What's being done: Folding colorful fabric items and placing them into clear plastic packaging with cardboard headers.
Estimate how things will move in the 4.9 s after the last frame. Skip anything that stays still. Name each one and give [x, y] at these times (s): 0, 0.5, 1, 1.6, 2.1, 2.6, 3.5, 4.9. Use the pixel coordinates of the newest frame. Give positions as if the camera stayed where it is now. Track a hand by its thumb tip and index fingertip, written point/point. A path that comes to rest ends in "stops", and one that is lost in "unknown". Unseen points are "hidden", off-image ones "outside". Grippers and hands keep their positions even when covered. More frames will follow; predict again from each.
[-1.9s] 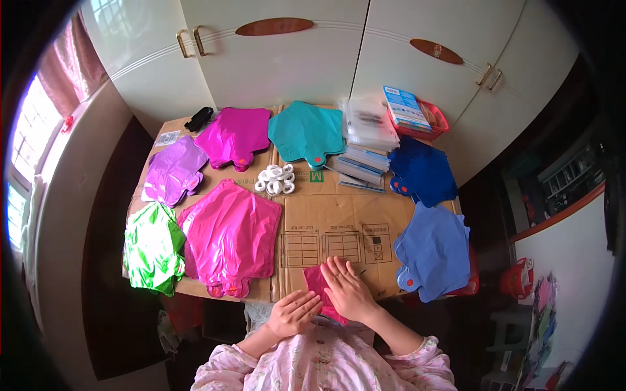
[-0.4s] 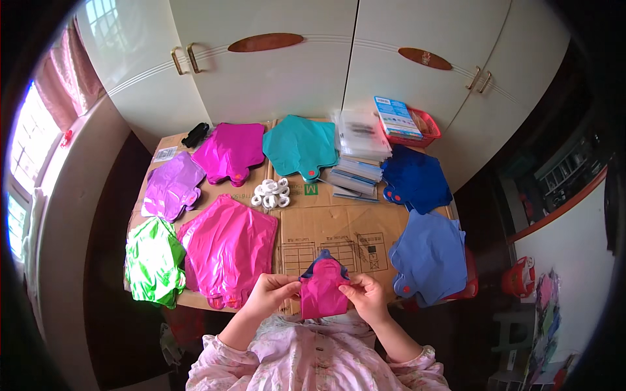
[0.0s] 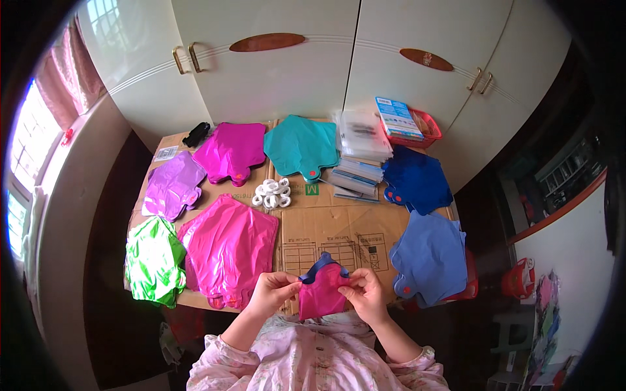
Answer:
left hand: [299, 283]/[302, 284] [299, 278]/[300, 280] [301, 278]/[303, 273] [299, 264]/[299, 257] [302, 288]/[301, 283] [302, 290]/[301, 285] [296, 294]/[308, 274] [323, 212]/[329, 200]
right hand: [340, 286]/[346, 277] [336, 285]/[337, 283] [332, 282]/[333, 283] [331, 259]/[331, 256] [334, 261]/[336, 262] [327, 274]/[326, 266] [331, 283]/[324, 266] [321, 289]/[315, 271]

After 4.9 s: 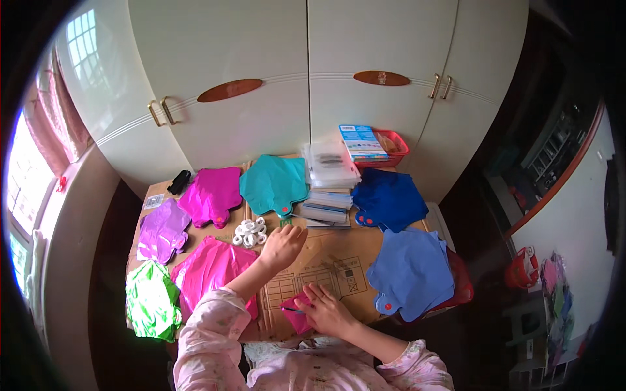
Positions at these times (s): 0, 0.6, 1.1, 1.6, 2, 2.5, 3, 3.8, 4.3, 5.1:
cardboard header card with blue flap: [329, 224] [329, 224] [329, 231] [330, 229] [330, 230] [330, 231] [329, 229] [328, 229] [329, 227] [304, 260]
left hand: [299, 244]/[303, 232] [305, 250]/[310, 229] [308, 251]/[311, 242] [316, 239]/[315, 237] [320, 235]/[313, 236] [321, 233]/[316, 230] [313, 227]/[310, 225] [309, 224]/[305, 224] [310, 224]/[307, 225] [259, 275]/[266, 270]
right hand: [307, 316]/[299, 299] [307, 319]/[301, 303] [307, 319]/[299, 303] [306, 319]/[300, 300] [306, 318]/[300, 299] [307, 317]/[299, 301] [306, 318]/[300, 300] [307, 317]/[300, 300] [306, 318]/[300, 300] [311, 341]/[304, 310]

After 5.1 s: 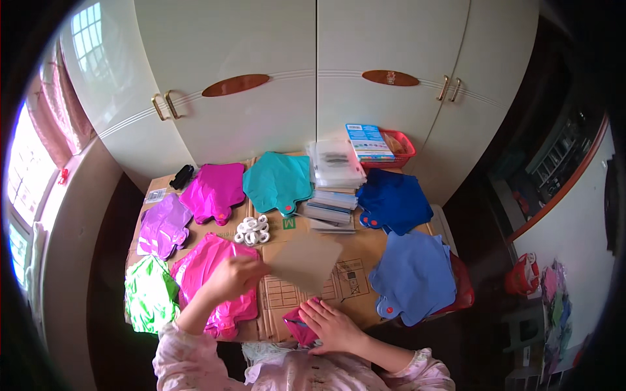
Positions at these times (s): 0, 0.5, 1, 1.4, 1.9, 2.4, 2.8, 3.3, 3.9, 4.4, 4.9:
folded pink and blue foil balloon bundle: [302, 326] [304, 300] [291, 300] [291, 298] [294, 299] [295, 297] [295, 301] stops
cardboard header card with blue flap: [305, 261] [293, 294] [297, 292] [297, 291] [296, 294] [299, 292] [295, 293] [293, 294] stops
small white ribbon roll: hidden hidden hidden hidden hidden hidden [263, 238] [261, 250] [289, 282] hidden hidden
left hand: [260, 275]/[267, 271] [258, 327]/[255, 316] [286, 339]/[281, 319] [287, 337]/[282, 324] [283, 337]/[285, 322] [276, 318]/[285, 308] [291, 326]/[294, 312] [298, 330]/[300, 314] stops
right hand: [310, 342]/[304, 311] [307, 300]/[309, 293] [289, 297]/[290, 286] [292, 298]/[297, 281] [311, 312]/[287, 282] [313, 312]/[287, 282] [267, 258]/[267, 249] [263, 250]/[266, 249] [295, 285]/[290, 273] [295, 296]/[292, 292] [293, 298]/[298, 289]

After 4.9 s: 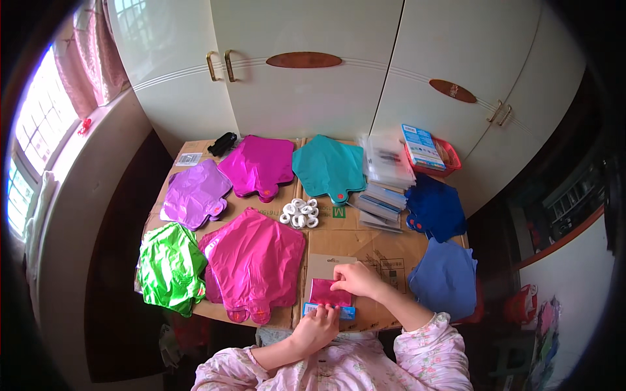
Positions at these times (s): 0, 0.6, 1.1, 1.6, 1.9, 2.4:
folded pink and blue foil balloon bundle: [331, 293] [330, 296] [329, 293] [321, 305] [319, 310] [331, 316]
cardboard header card with blue flap: [331, 287] [331, 288] [331, 286] [324, 298] [323, 303] [334, 310]
clear plastic bag: hidden [343, 256] [368, 259] [367, 265] [365, 263] [362, 266]
left hand: [329, 324]/[334, 306] [329, 322]/[334, 307] [330, 319]/[332, 311] [312, 331]/[319, 327] [309, 334]/[314, 329] [318, 341]/[325, 335]
right hand: [330, 288]/[336, 279] [306, 261]/[302, 247] [359, 276]/[364, 261] [359, 293]/[364, 283] [361, 292]/[363, 284] [358, 287]/[358, 283]

